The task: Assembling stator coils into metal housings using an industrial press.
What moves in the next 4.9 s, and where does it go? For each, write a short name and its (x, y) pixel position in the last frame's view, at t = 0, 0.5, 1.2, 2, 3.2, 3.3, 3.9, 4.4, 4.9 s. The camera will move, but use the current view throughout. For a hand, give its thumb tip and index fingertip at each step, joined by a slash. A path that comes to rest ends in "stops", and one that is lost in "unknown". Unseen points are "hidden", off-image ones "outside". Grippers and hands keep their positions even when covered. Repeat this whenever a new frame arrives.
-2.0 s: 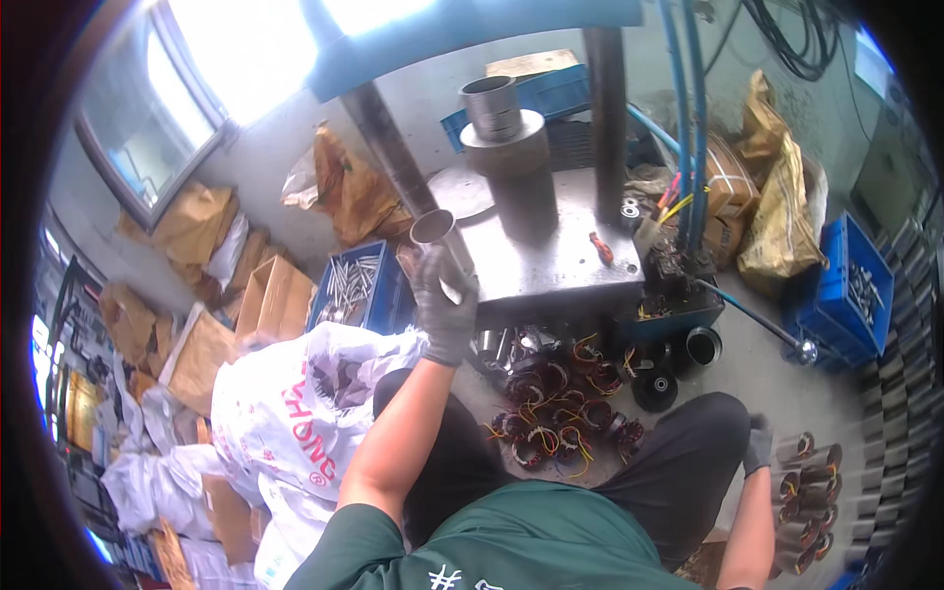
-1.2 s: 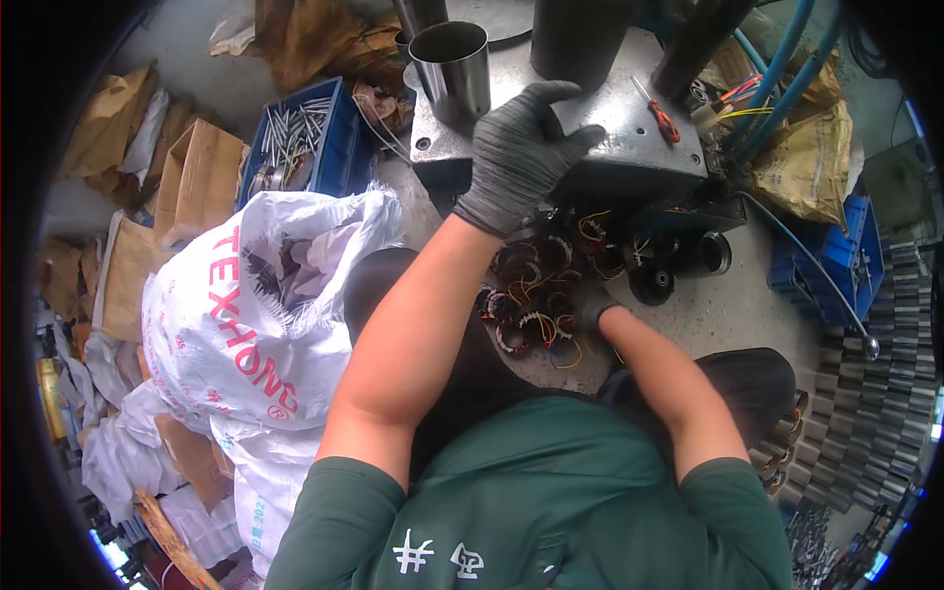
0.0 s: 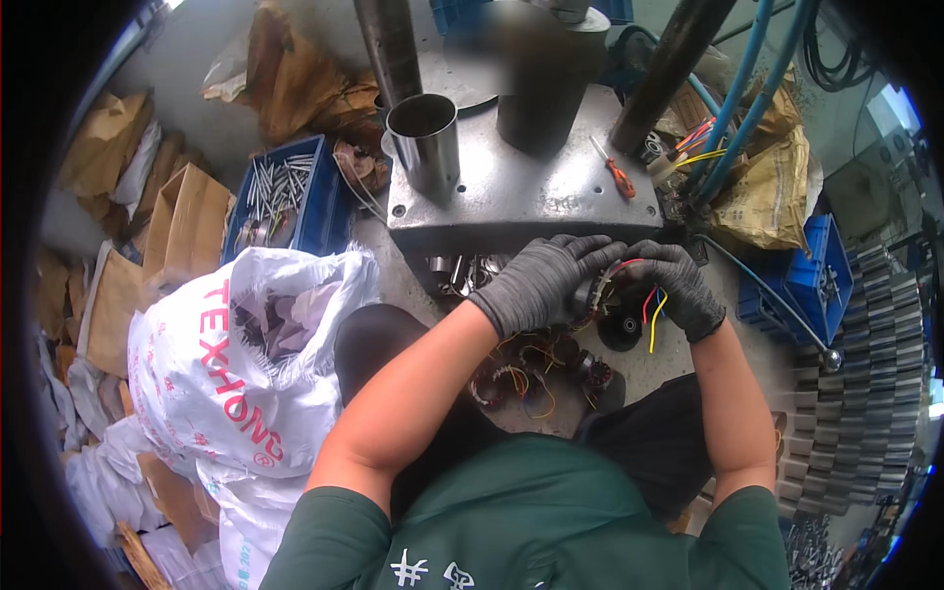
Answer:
stator coil with colored wires: (599, 288) (587, 238) (607, 255) (619, 257) (598, 266) (600, 267) (591, 274) (587, 266) (605, 254)
left hand: (578, 313)/(617, 244) (603, 292)/(570, 189) (604, 310)/(596, 203) (599, 297)/(613, 226) (594, 273)/(592, 232) (595, 271)/(593, 236) (584, 269)/(579, 239) (572, 268)/(576, 236) (595, 304)/(589, 207)
right hand: (634, 269)/(620, 263) (666, 250)/(660, 241) (649, 263)/(606, 232) (640, 254)/(610, 232) (606, 293)/(599, 248) (606, 292)/(600, 247) (571, 324)/(594, 243) (582, 298)/(589, 241) (615, 259)/(595, 230)

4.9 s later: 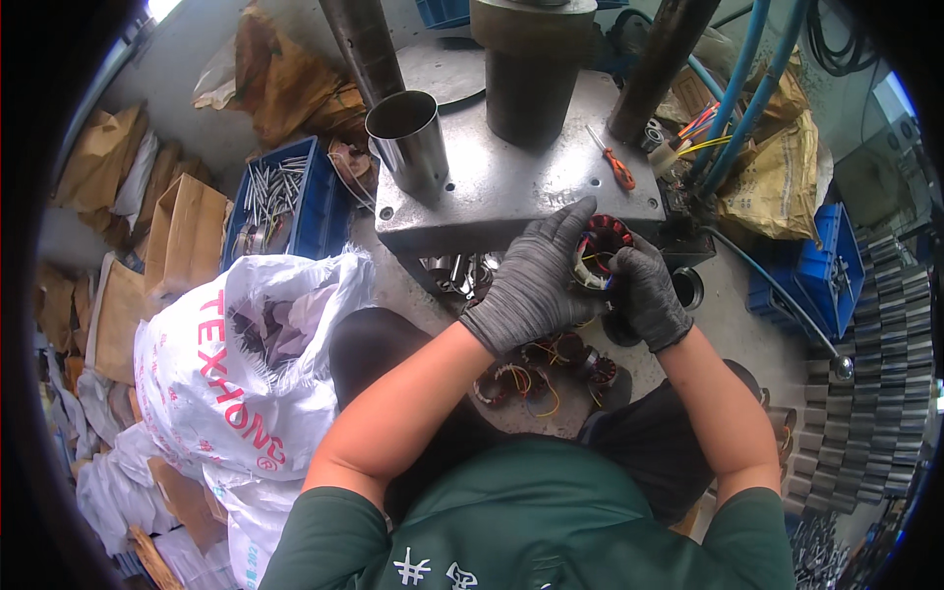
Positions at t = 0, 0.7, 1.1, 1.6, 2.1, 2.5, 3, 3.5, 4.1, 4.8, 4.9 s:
stator coil with colored wires: (602, 254) (559, 226) (549, 228) (543, 217) (545, 222) (541, 221) (547, 226) (554, 235) (515, 104) outside outside
orange-handled screwdriver: (614, 162) (614, 162) (622, 137) (678, 240) (656, 258) (660, 259) (654, 262) (668, 252) (587, 169) (602, 166) (604, 167)
left hand: (592, 306)/(584, 203) (581, 277)/(540, 182) (561, 265)/(539, 186) (564, 262)/(518, 175) (559, 258)/(527, 180) (563, 266)/(512, 181) (550, 257)/(539, 182) (552, 267)/(551, 194) (497, 128)/(496, 93) outside outside
right hand: (612, 259)/(591, 227) (617, 169)/(630, 146) (631, 163)/(628, 147) (696, 253)/(700, 220) (653, 284)/(663, 249) (690, 249)/(673, 234) (656, 278)/(662, 244) (656, 266)/(659, 241) (582, 202)/(579, 185) (586, 208)/(583, 190) (588, 212)/(583, 195)

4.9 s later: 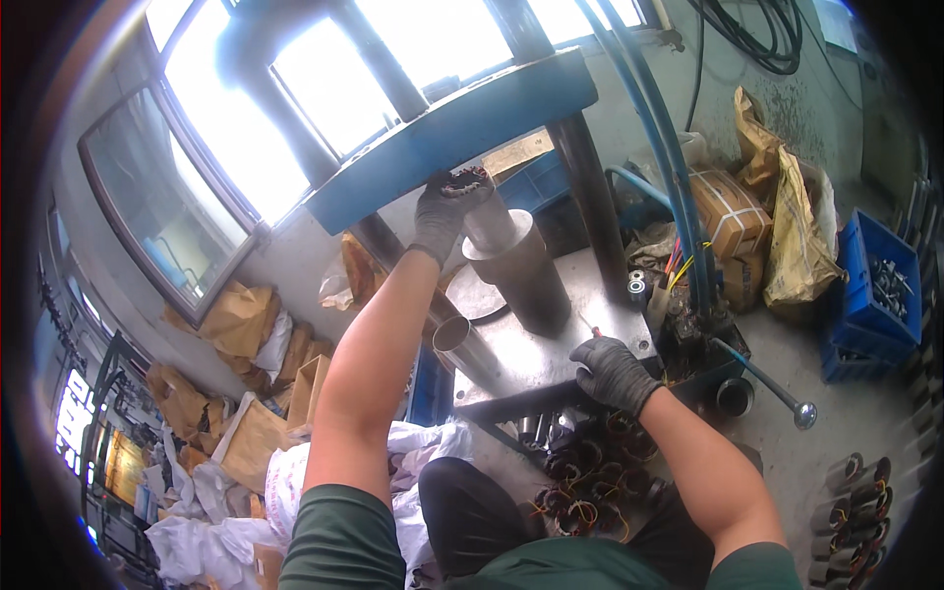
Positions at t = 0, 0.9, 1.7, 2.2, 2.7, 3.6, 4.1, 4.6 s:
shiny steel tube housing: (465, 348) (465, 348) (480, 340) (541, 369) (542, 368) (483, 353) (502, 356) (497, 214)
press lever with ball knob: (760, 373) (760, 373) (760, 373) (760, 373) (760, 373) (750, 367) (730, 304) (729, 313)
left hand: (485, 185)/(465, 176) (460, 218)/(433, 204) (482, 335)/(467, 329) (530, 371)/(552, 352) (531, 371)/(564, 355) (451, 357)/(510, 336) (494, 366)/(522, 344) (527, 225)/(481, 175)
right hand: (584, 370)/(579, 359) (640, 404)/(630, 384) (616, 402)/(598, 386) (584, 374)/(572, 378) (575, 408)/(579, 361) (826, 392)/(835, 362) (771, 212)/(796, 181) (763, 223)/(794, 195)

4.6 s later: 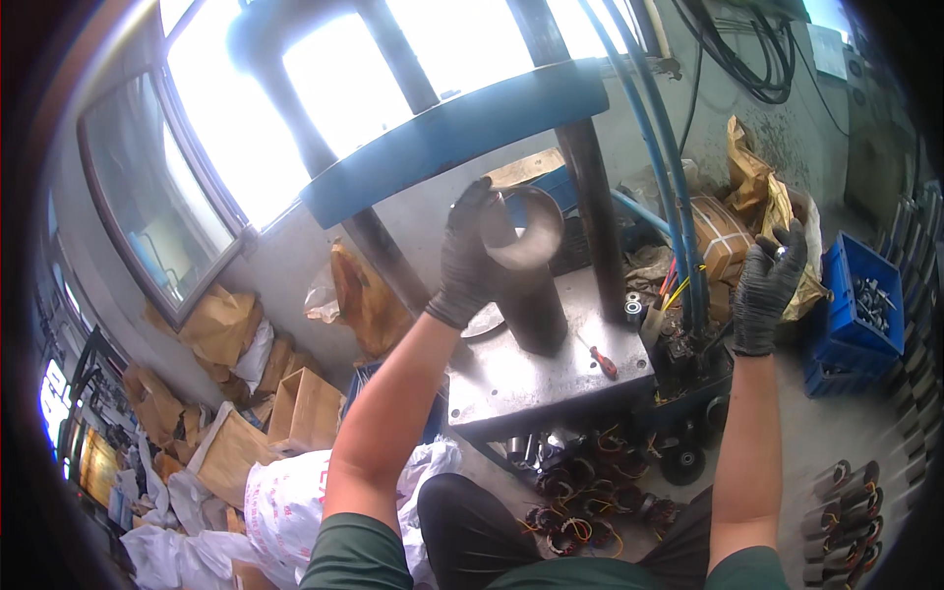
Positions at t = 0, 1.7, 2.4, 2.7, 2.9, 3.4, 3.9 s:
shiny steel tube housing: (516, 230) (467, 168) (466, 178) (463, 179) (462, 179) (452, 188) (451, 189)
press lever with ball knob: (726, 330) (743, 329) (744, 337) (744, 341) (746, 344) (741, 396) (739, 407)
left hand: (540, 243)/(497, 190) (464, 162)/(439, 159) (482, 167)/(450, 161) (482, 170)/(450, 166) (488, 174)/(455, 170) (507, 209)/(475, 201) (513, 213)/(483, 202)
right hand: (759, 246)/(789, 220) (780, 239)/(779, 231) (772, 257)/(774, 225) (767, 270)/(766, 245) (765, 285)/(761, 267) (773, 457)/(768, 448) (758, 476)/(772, 477)

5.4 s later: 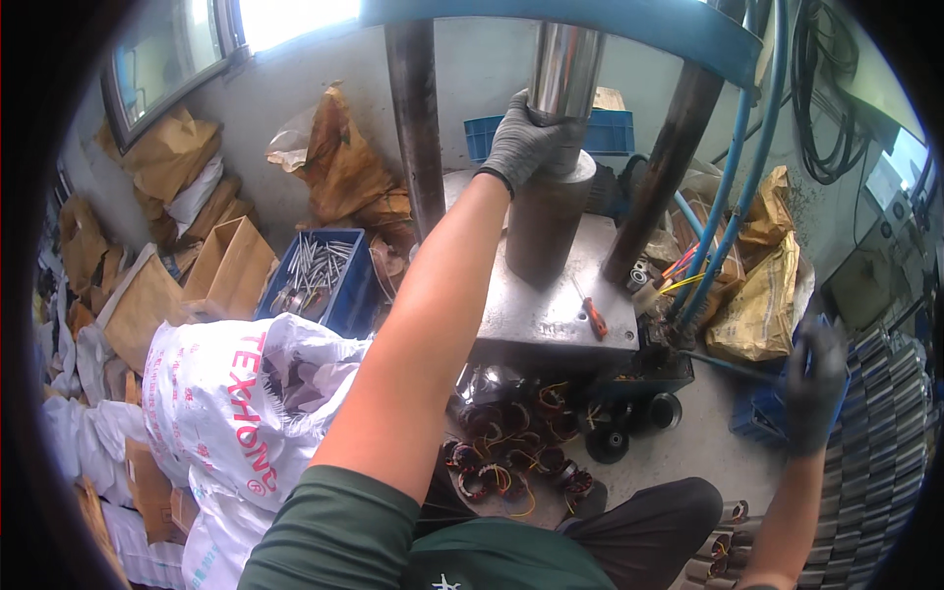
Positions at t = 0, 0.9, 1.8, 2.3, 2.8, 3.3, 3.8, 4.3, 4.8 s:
shiny steel tube housing: (565, 72) (565, 74) (566, 92) (567, 104) (564, 110) (562, 114) stops
press lever with ball knob: (740, 370) (710, 422) (712, 421) (713, 421) (715, 419) stops
left hand: (588, 126)/(550, 93) (580, 109)/(567, 92) (575, 123)/(546, 98) (576, 132)/(547, 96) (587, 132)/(544, 94) (582, 134)/(546, 105) stops
right hand: (804, 348)/(804, 329) (710, 492)/(717, 492) (714, 490)/(722, 492) (717, 489)/(726, 492) (724, 494)/(720, 482) (728, 487)/(723, 479) (733, 483)/(728, 471) stops

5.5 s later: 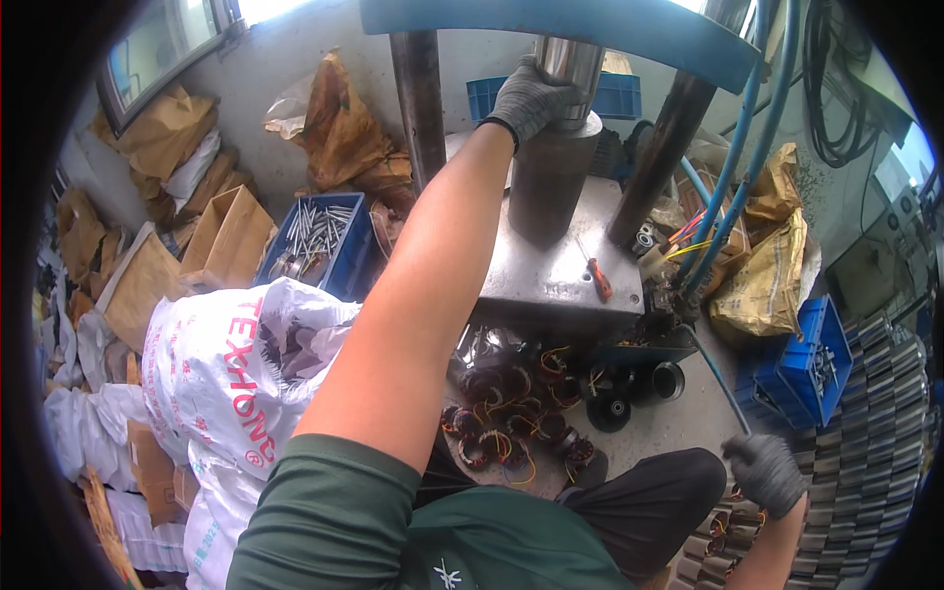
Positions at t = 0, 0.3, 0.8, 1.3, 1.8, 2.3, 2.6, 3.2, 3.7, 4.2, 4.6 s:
shiny steel tube housing: (568, 77) (567, 79) (565, 79) (566, 87) (517, 237) (493, 229) (483, 224) (500, 235) (491, 234) (438, 219) (479, 224)
press lever with ball knob: (721, 383) (720, 384) (751, 319) (765, 314) (656, 361) (637, 369) (637, 369) (637, 369) (637, 369) (637, 369) hidden
dull gray metal spacer sleeve: hidden hidden hidden hidden hidden hidden hidden (549, 268) (546, 251) (611, 219) (616, 97)
left hand: (588, 99)/(552, 76) (588, 99)/(553, 76) (589, 100)/(551, 68) (581, 125)/(548, 81) (528, 239)/(520, 223) (510, 230)/(505, 217) (501, 222)/(499, 213) (484, 205)/(428, 214) (481, 218)/(494, 234) (424, 203)/(430, 209) (476, 206)/(463, 203)
right hand: (745, 447)/(739, 439) (741, 456)/(732, 451) (827, 273)/(820, 240) (819, 254)/(812, 238) (711, 411)/(715, 390) (500, 280)/(526, 225) (505, 271)/(522, 215) (517, 277)/(546, 224) (509, 268)/(539, 236) (599, 246)/(597, 212) (568, 113)/(612, 97)

